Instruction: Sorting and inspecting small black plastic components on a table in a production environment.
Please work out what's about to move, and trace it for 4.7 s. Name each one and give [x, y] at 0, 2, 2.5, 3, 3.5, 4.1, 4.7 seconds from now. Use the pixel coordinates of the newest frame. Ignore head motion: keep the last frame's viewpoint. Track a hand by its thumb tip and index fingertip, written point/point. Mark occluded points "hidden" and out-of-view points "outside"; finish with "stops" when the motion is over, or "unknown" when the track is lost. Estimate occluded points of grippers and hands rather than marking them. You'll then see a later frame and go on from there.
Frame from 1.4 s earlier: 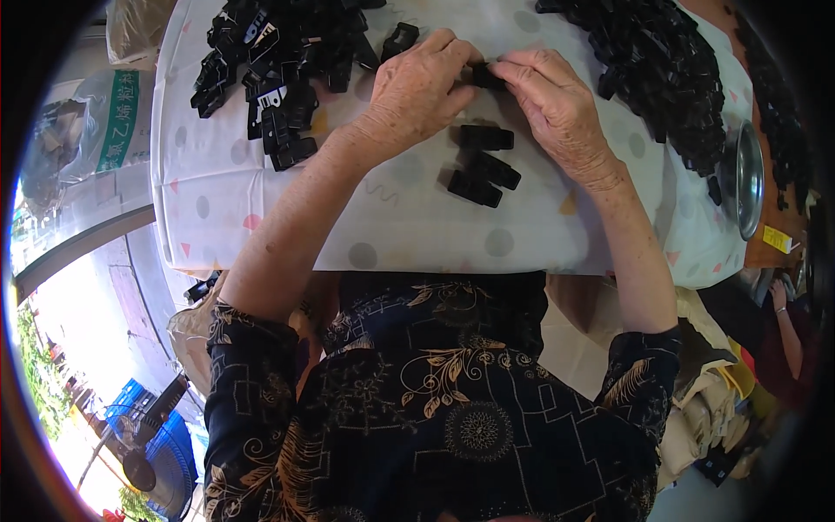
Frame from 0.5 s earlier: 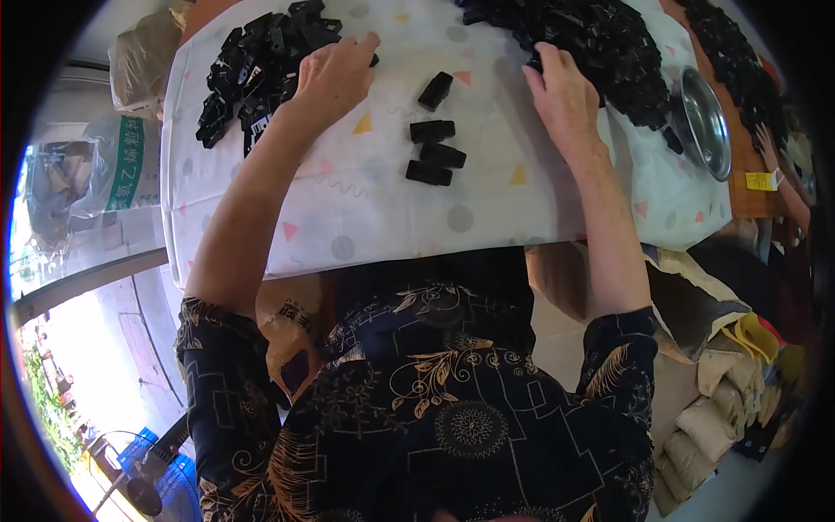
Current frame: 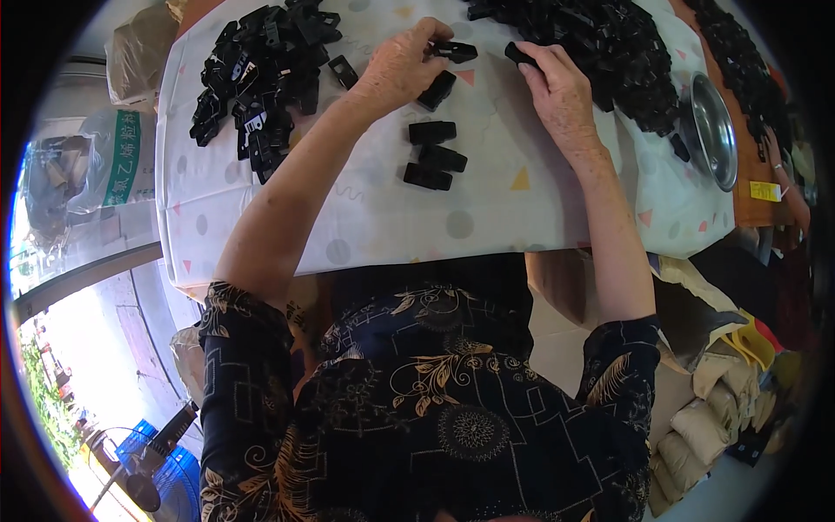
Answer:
black plastic buckle: [428, 176] [428, 176] [428, 176] [428, 176] [424, 182] [443, 175] [237, 260]
black plastic buckle: [444, 159] [444, 159] [444, 159] [444, 159] [439, 163] [448, 151] [238, 240]
black plastic buckle: [437, 90] [437, 90] [437, 90] [437, 90] [444, 121] hidden hidden
black plastic buckle: [454, 51] [453, 102] [453, 102] [453, 102] [449, 107] [478, 109] [345, 178]
black plastic buckle: [343, 72] [436, 48] [431, 59] [426, 65] [458, 87] [495, 75] [377, 118]
black plastic insert: hidden [534, 77] [444, 52] hidden hidden hidden hidden
left hand: [443, 61]/[445, 36] [421, 63]/[420, 48] [424, 78]/[415, 54] [428, 79]/[420, 57] [444, 178]/[425, 117] [465, 170]/[448, 123] [309, 214]/[299, 166]
right hand: [525, 65]/[518, 46] [545, 87]/[539, 68] [457, 57]/[441, 40] [454, 70]/[435, 57] [479, 114]/[445, 82] [492, 112]/[478, 84] [389, 141]/[370, 123]

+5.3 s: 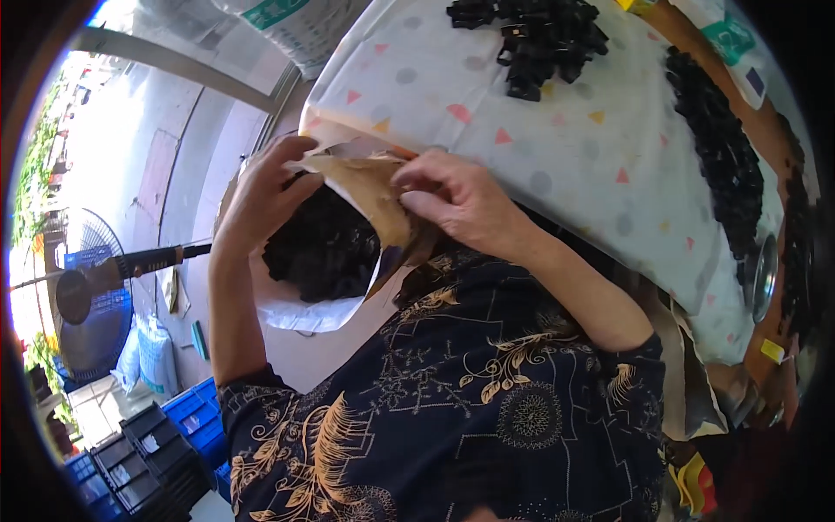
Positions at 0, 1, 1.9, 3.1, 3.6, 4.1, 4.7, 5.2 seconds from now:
brown paper sack: [333, 235] [283, 185] stops
black plastic buckle: hidden [510, 144] [593, 177] stops
black plastic buckle: hidden hidden hidden hidden hidden [580, 114] [592, 121] [598, 116]
black plastic insert: hidden hidden hidden hidden hidden [711, 210] [685, 205] [672, 203]
left hand: [322, 178]/[315, 144] [483, 148]/[491, 140] [563, 196]/[578, 174] [556, 163]/[561, 135] [551, 118]/[576, 115] [544, 122]/[557, 108] [554, 127]/[568, 118] [575, 135]/[576, 120]
right hand: [406, 205]/[395, 183] [697, 242]/[711, 235] [595, 208]/[597, 186] [604, 222]/[615, 186] [700, 213]/[716, 194] [707, 213]/[718, 208] [691, 215]/[697, 199] [661, 210]/[670, 190]

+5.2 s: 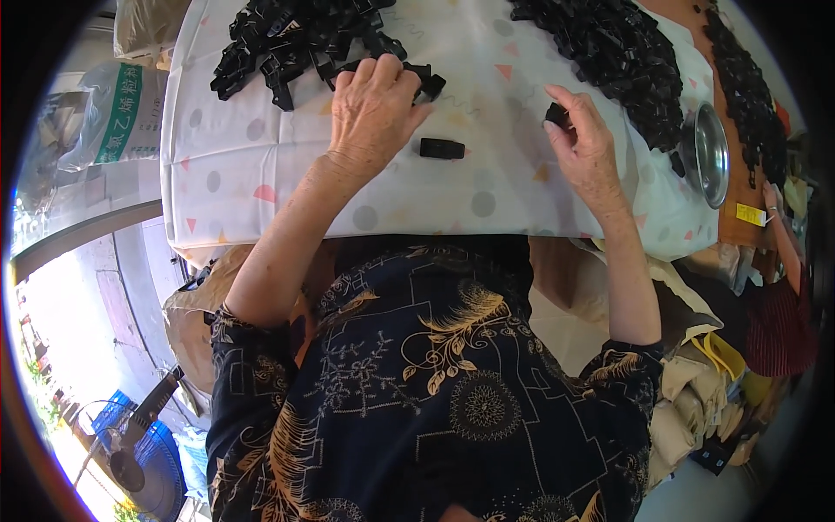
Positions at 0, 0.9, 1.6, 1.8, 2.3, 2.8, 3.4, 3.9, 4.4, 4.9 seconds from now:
black plastic buckle: [415, 86] [431, 110] [462, 130] stops
black plastic buckle: [432, 86] hidden hidden [396, 98] [472, 74] [493, 105] [484, 102] [500, 110] stops
black plastic insert: hidden hidden hidden [625, 89] [603, 104] [562, 107] hidden hidden hidden hidden
black plastic buckle: [417, 70] [417, 70] [417, 70] [417, 70] [417, 70] [417, 70] [417, 70] [436, 57] [505, 65] [488, 51]
black plastic insert: hidden hidden hidden hidden hidden hidden hidden hidden [658, 147] [536, 74]
left hand: [421, 102]/[412, 88] [441, 130]/[442, 104] [418, 122]/[420, 81] [391, 118]/[375, 80] [463, 86]/[469, 65] [466, 109]/[481, 87] [471, 118]/[475, 95] [427, 63]/[438, 45] [492, 56]/[492, 47] [484, 61]/[491, 47]
right hand: [550, 128]/[550, 104] [468, 125]/[454, 109] [529, 115]/[524, 85] [625, 92]/[626, 72] [604, 107]/[603, 96] [568, 120]/[568, 101] [518, 125]/[500, 106] [620, 132]/[638, 112] [645, 143]/[658, 135] [537, 84]/[538, 62]

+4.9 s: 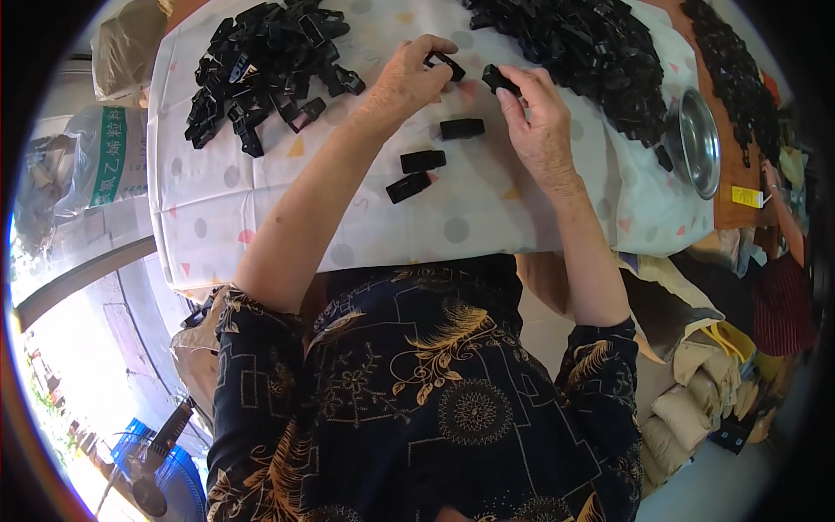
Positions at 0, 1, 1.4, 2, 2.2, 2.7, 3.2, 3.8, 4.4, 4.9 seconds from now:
black plastic buckle: [445, 65] [439, 66] [434, 66] [430, 150] stops
black plastic buckle: hidden hidden hidden hidden hidden hidden [322, 39] [345, 67] [428, 96] [414, 98]
black plastic insert: hidden hidden hidden hidden hidden [580, 82] [512, 77] [433, 52] [474, 79] hidden
black plastic buckle frame: hidden hidden hidden hidden [354, 83] [382, 54] [386, 149] stops
left hand: [446, 73]/[453, 56] [439, 86]/[438, 60] [437, 73]/[434, 49] [348, 87]/[370, 66] [330, 85]/[348, 71] [376, 64]/[375, 48] [334, 45]/[332, 48] [374, 73]/[354, 67] [418, 105]/[411, 74] [412, 110]/[413, 88]
right hand: [502, 91]/[501, 68] [467, 78]/[452, 58] [460, 77]/[445, 59] [487, 137]/[472, 115] [567, 107]/[572, 82] [577, 87]/[581, 66] [510, 89]/[507, 61] [424, 62]/[426, 48] [477, 89]/[471, 71] [443, 103]/[430, 92]

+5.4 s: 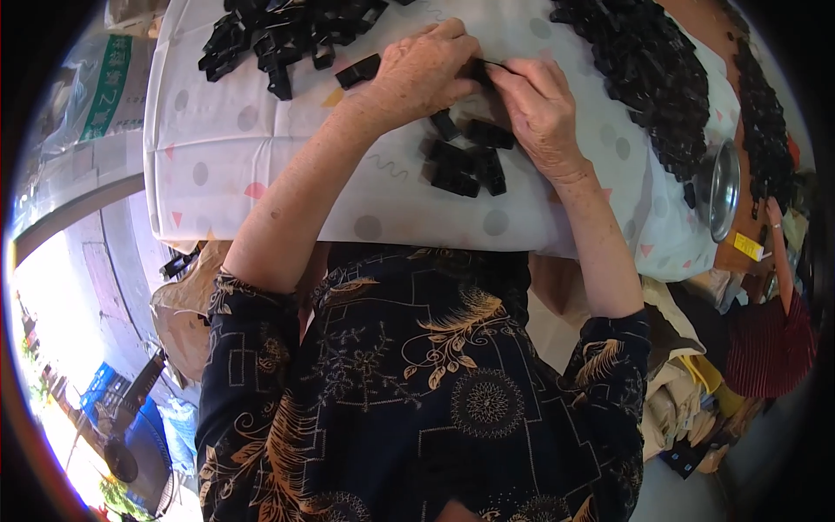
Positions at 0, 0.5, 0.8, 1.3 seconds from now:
black plastic buckle: [478, 70] [497, 82] stops
black plastic buckle frame: [444, 124] [444, 124] [430, 116] [460, 28]
black plastic insert: hidden hidden [662, 137] [599, 96]
left hand: [465, 80]/[470, 58] [419, 86]/[438, 65] [399, 102]/[414, 90] [432, 23]/[443, 10]
right hand: [504, 84]/[493, 68] [597, 116]/[607, 92] [660, 146]/[667, 130] [595, 105]/[603, 84]

